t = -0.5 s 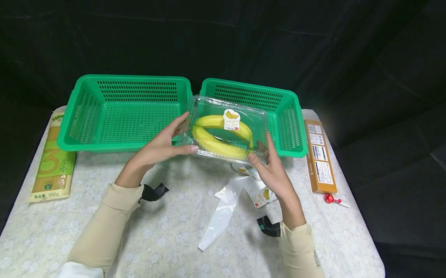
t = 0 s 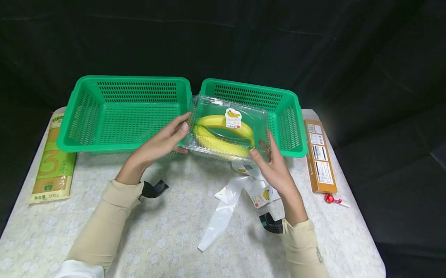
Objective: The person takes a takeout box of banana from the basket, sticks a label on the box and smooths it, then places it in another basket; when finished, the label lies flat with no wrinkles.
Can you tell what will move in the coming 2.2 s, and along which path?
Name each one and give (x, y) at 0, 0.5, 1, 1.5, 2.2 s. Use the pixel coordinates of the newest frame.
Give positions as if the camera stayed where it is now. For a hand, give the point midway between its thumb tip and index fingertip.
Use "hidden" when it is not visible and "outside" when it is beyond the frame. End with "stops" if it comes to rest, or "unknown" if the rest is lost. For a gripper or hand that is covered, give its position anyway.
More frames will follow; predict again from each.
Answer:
clear plastic takeout box of bananas with a label: (227, 129) (230, 127) (232, 127) (234, 125) (235, 121)
left hand: (200, 120) (205, 118) (209, 117) (210, 114) (214, 109)
right hand: (267, 138) (268, 136) (270, 134) (270, 130) (273, 122)

